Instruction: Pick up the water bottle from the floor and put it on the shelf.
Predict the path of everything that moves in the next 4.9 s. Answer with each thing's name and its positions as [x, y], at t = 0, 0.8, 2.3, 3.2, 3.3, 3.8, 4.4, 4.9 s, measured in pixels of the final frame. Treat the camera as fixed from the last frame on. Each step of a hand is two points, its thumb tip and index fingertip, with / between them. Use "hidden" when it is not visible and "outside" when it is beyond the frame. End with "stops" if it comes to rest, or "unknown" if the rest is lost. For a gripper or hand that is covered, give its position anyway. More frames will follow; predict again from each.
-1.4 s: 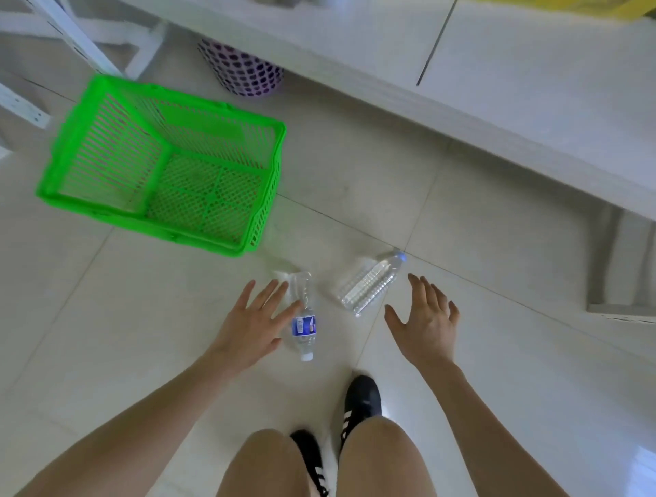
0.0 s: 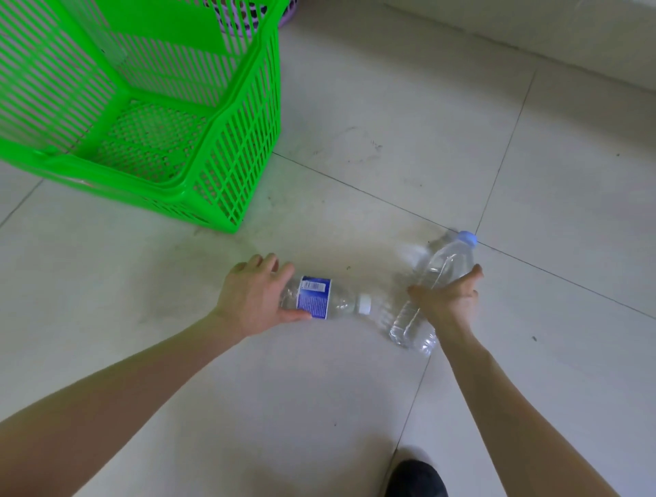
water bottle with blue label and white cap: [297, 297] [314, 316] hidden hidden hidden hidden hidden hidden
clear water bottle with blue cap: [435, 293] [440, 306] hidden hidden hidden hidden hidden hidden
left hand: [310, 316]/[280, 282] [330, 311]/[314, 311] unknown
right hand: [413, 289]/[464, 269] [418, 319]/[441, 295] unknown

